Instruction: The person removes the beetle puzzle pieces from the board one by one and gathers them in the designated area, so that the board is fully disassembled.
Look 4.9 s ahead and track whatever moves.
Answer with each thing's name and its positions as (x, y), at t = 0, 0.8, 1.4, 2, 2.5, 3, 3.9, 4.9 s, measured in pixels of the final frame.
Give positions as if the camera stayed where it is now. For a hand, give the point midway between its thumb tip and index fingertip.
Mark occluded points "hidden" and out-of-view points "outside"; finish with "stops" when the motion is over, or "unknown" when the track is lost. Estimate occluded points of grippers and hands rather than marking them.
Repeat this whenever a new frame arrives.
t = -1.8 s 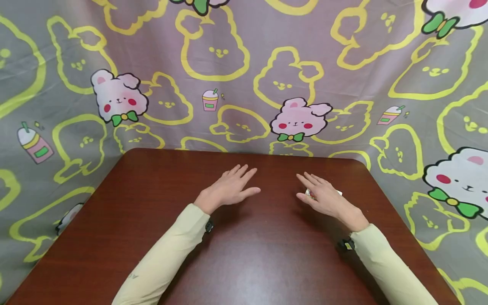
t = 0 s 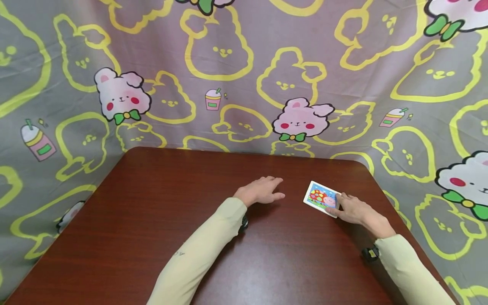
white beetle puzzle board: (323, 198) (311, 203) (304, 203) (302, 205) (295, 204) (284, 202) (257, 198) (250, 198)
right hand: (332, 204) (320, 207) (314, 206) (313, 206) (307, 205) (295, 203) (267, 198) (262, 199)

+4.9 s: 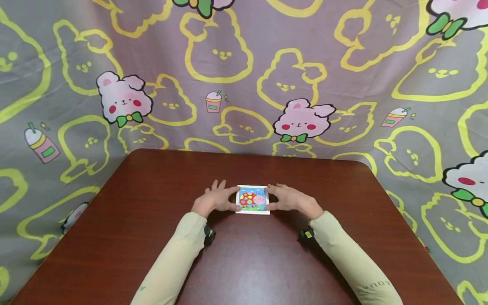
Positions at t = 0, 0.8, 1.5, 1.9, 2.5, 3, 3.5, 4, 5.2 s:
right hand: (264, 200) (258, 188) (249, 190) (245, 191) (244, 193) (244, 194) (244, 195) (244, 194) (245, 191)

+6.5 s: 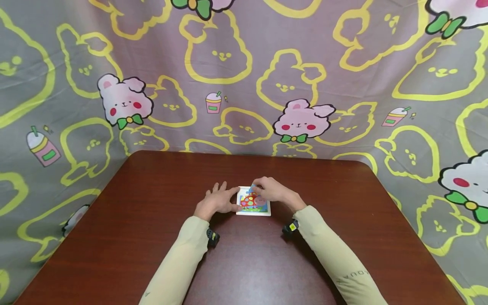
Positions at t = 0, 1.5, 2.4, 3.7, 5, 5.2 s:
blue puzzle piece with red corner: (253, 191) (288, 190) (288, 192) hidden (289, 190) (289, 190)
right hand: (251, 191) (288, 190) (288, 190) (261, 186) (252, 193) (252, 192)

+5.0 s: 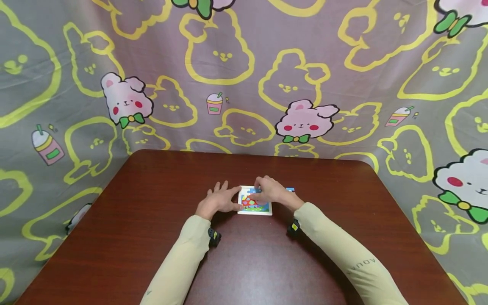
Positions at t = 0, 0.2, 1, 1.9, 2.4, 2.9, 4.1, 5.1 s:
blue sky edge puzzle piece: (254, 191) (254, 191) (254, 191) (253, 192) (254, 193) (254, 193) (262, 188) (295, 188)
right hand: (252, 194) (252, 194) (253, 194) (251, 195) (250, 197) (251, 197) (261, 191) (294, 188)

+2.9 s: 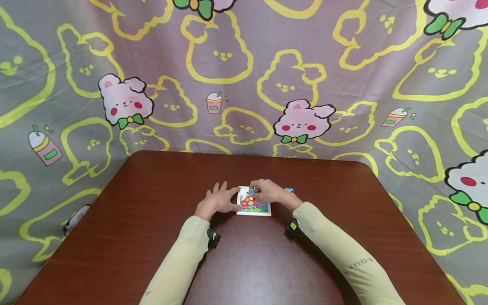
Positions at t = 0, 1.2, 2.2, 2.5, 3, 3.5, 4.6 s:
blue sky edge puzzle piece: (253, 191) (261, 187) (293, 186) (299, 189) (303, 191) (303, 193) (307, 194)
right hand: (250, 196) (261, 189) (293, 187) (300, 189) (305, 191) (305, 191) (284, 187)

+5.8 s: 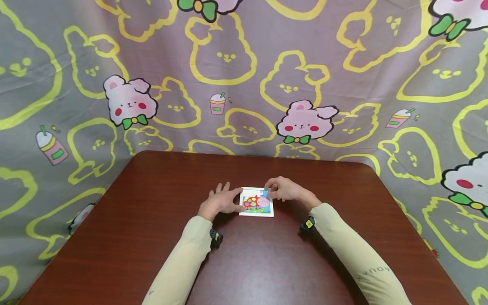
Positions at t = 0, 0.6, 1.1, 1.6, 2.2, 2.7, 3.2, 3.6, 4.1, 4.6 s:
blue sky corner puzzle piece: (265, 193) (264, 193) (264, 193) (264, 193) (264, 193) (264, 192) (274, 190) (286, 191) (303, 190) (314, 190)
right hand: (265, 194) (265, 195) (264, 196) (264, 195) (264, 194) (263, 191) (273, 190) (285, 189) (302, 189) (313, 189)

